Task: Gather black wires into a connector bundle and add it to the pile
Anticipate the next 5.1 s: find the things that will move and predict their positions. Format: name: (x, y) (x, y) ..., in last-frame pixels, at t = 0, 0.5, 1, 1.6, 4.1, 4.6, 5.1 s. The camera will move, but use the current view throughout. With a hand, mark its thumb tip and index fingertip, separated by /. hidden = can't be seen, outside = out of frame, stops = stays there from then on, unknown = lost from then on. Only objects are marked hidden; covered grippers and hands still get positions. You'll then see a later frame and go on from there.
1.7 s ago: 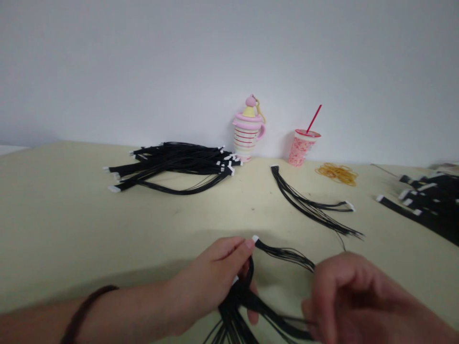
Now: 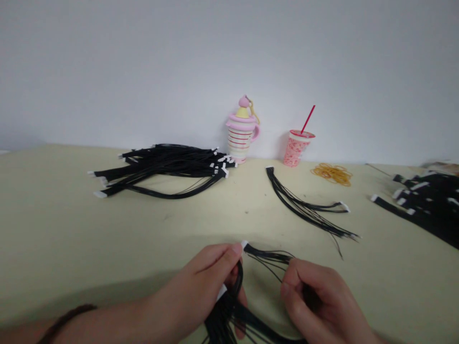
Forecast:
black wire bundle with white connectors: (241, 312) (240, 327) (241, 337) (244, 311) (235, 310) (243, 313) (245, 319)
left hand: (247, 243)/(249, 288) (253, 256)/(250, 292) (256, 266)/(254, 299) (248, 245)/(247, 281) (249, 249)/(247, 280) (247, 246)/(245, 283) (245, 245)/(249, 294)
right hand: (287, 295)/(300, 313) (278, 292)/(283, 315) (263, 290)/(267, 315) (289, 269)/(284, 274) outside (365, 178)/(363, 184) (287, 282)/(307, 317)

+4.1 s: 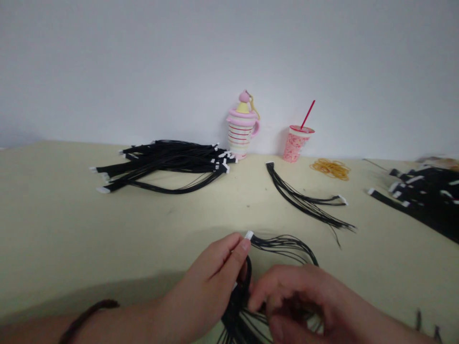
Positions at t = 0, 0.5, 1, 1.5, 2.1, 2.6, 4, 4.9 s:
black wire bundle with white connectors: (242, 294) (249, 298) (251, 302) (252, 306) (252, 306) (253, 308) (255, 309) (264, 321)
left hand: (252, 239)/(252, 268) (251, 237)/(250, 271) (249, 235)/(254, 280) (250, 242)/(250, 279) (249, 242)/(251, 276) (251, 245)/(250, 276) (252, 242)/(254, 278) (262, 260)/(259, 289)
right hand: (280, 334)/(266, 334) (363, 170)/(361, 177) (289, 269)/(308, 299) (271, 273)/(275, 302) (275, 274)/(278, 301) (278, 273)/(280, 304) (271, 263)/(271, 277) (273, 283)/(272, 299)

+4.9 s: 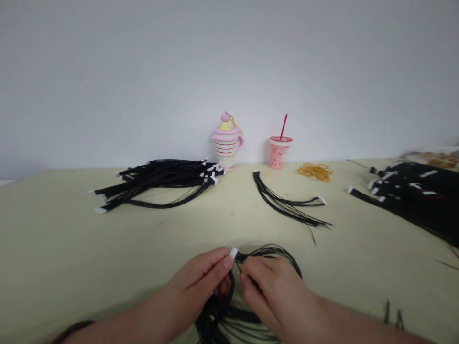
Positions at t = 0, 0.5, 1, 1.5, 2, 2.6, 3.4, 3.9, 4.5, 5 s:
black wire bundle with white connectors: (235, 313) (235, 316) (234, 320) (235, 321) (233, 315) (231, 296) (223, 282) (227, 295) (225, 288) (228, 289)
left hand: (235, 260)/(232, 286) (237, 264)/(233, 287) (237, 265)/(233, 286) (238, 277)/(235, 288) (237, 260)/(237, 281) (232, 246)/(230, 275) (223, 242)/(224, 265) (228, 252)/(228, 275) (226, 244)/(224, 281) (229, 247)/(227, 280)
right hand: (245, 280)/(246, 295) (244, 279)/(244, 296) (245, 277)/(246, 288) (251, 277)/(243, 279) (245, 269)/(238, 267) (269, 236)/(262, 233) (233, 311)/(238, 336) (240, 316)/(235, 328) (348, 174)/(340, 201) (297, 202)/(297, 211)

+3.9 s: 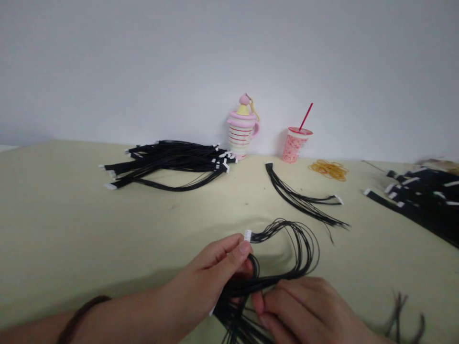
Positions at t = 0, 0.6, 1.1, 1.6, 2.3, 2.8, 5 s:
black wire bundle with white connectors: (251, 286) (253, 280) (256, 282) (259, 294) (260, 296) (259, 308) (251, 290)
left hand: (252, 243)/(251, 266) (251, 235)/(249, 272) (254, 238)/(251, 271) (256, 241)/(255, 283) (259, 244)/(258, 284) (262, 253)/(256, 279) (259, 245)/(256, 272)
right hand: (267, 310)/(259, 319) (407, 173)/(389, 203) (333, 199)/(332, 208) (281, 276)/(284, 293) (285, 279)/(287, 298) (280, 277)/(283, 293) (269, 316)/(259, 326)

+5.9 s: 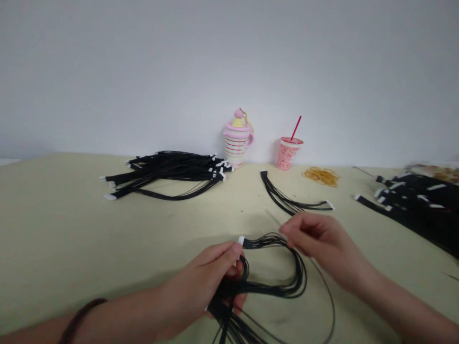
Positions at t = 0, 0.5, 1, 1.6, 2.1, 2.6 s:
black wire bundle with white connectors: (249, 287) (248, 291) (248, 292) (249, 303) stops
left hand: (244, 241)/(243, 275) (248, 241)/(245, 276) (247, 240)/(243, 276) (250, 252)/(246, 280) (253, 254)/(250, 280) (254, 256)/(251, 282)
right hand: (284, 229)/(290, 243) (277, 270)/(279, 285) (272, 266)/(273, 281) (267, 271)/(268, 289) (266, 282)/(268, 294) (267, 270)/(265, 273)

